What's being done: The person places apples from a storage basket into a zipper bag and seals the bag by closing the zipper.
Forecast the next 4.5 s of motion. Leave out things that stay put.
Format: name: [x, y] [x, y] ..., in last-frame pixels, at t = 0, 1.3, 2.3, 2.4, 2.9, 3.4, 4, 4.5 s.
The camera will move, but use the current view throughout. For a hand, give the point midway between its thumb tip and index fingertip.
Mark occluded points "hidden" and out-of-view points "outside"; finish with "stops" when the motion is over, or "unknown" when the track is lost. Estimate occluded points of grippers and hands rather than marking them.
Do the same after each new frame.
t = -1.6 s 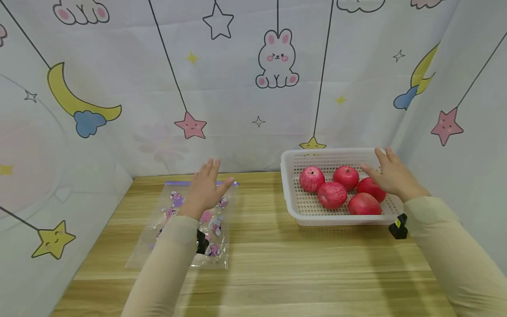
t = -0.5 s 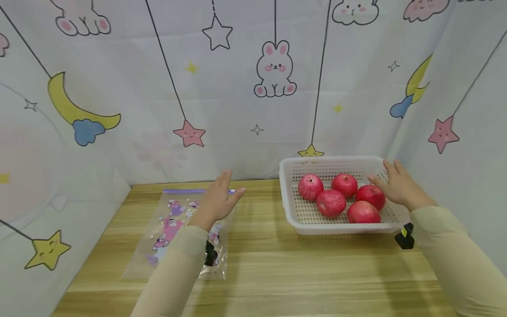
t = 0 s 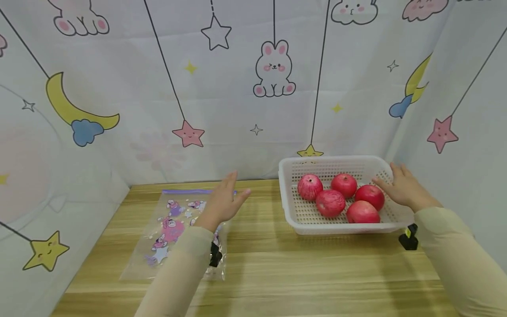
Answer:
left hand: [240, 180] [272, 185] [281, 190] [281, 189] [278, 191] [275, 191] [273, 192] [270, 194]
right hand: [375, 170] [381, 174] [397, 185] [397, 185] [394, 185] [392, 184] [390, 184] [388, 185]

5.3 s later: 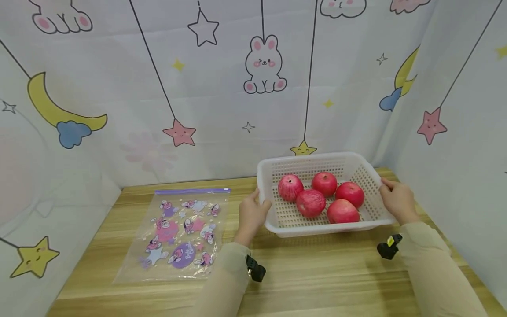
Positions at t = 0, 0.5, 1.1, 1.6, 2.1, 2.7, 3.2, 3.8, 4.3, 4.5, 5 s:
white plastic basket of apples: [322, 195] [320, 195] [318, 197] [316, 198] [313, 198] [311, 199] [308, 200] [305, 200] [302, 201] stops
left hand: [259, 194] [256, 195] [253, 197] [252, 197] [249, 198] [246, 199] [243, 200] [239, 201] [236, 201] stops
right hand: [375, 180] [373, 181] [371, 182] [370, 182] [368, 183] [365, 183] [363, 184] [360, 186] [356, 188] [356, 188] [352, 189]

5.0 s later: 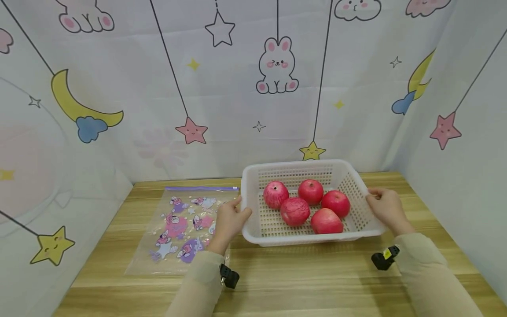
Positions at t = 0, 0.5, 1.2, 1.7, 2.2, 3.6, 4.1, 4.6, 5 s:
left hand: [241, 201] [238, 202] [234, 203] [233, 203] [234, 202] [203, 215] [202, 219] [202, 224] [201, 228]

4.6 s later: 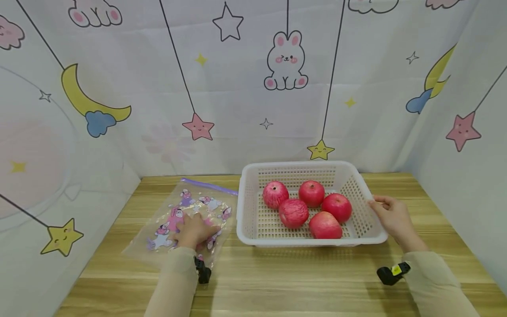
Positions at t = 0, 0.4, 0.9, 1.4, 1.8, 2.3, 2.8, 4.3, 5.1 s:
clear cartoon-print bag with purple zipper: [189, 223] [186, 222] [185, 221] [186, 219] [187, 220] [187, 221] [187, 222] [183, 228] [179, 230]
left hand: [206, 220] [205, 224] [203, 226] [200, 227] [197, 228] [196, 230] [200, 225] [197, 230] [197, 232]

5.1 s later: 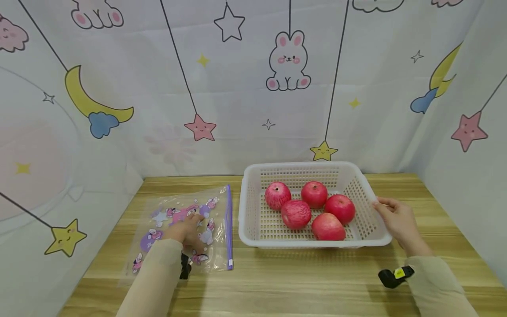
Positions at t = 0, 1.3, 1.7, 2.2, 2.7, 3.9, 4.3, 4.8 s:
clear cartoon-print bag with purple zipper: [181, 231] [182, 232] [182, 232] [183, 230] [184, 228] [188, 222] [190, 220] [191, 219]
left hand: [199, 233] [224, 226] [224, 226] [224, 222] [222, 217] [218, 207] [217, 205] [216, 201]

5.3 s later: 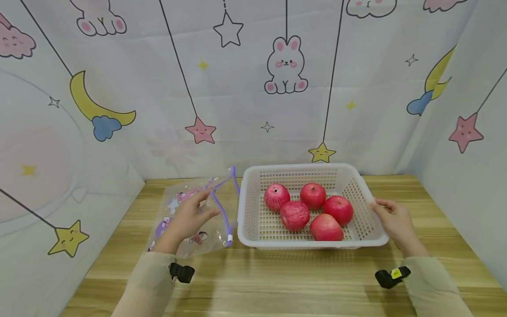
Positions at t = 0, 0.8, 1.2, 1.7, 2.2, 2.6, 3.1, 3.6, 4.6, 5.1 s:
clear cartoon-print bag with purple zipper: [190, 217] [188, 213] [187, 211] [187, 210] [193, 208] [199, 208] stops
left hand: [213, 198] [212, 194] [211, 192] [207, 190] [204, 187] [210, 188] [215, 188] stops
right hand: [365, 200] [365, 200] [365, 200] [365, 200] [365, 200] [365, 200] [365, 200] [365, 200] [355, 205] [336, 214]

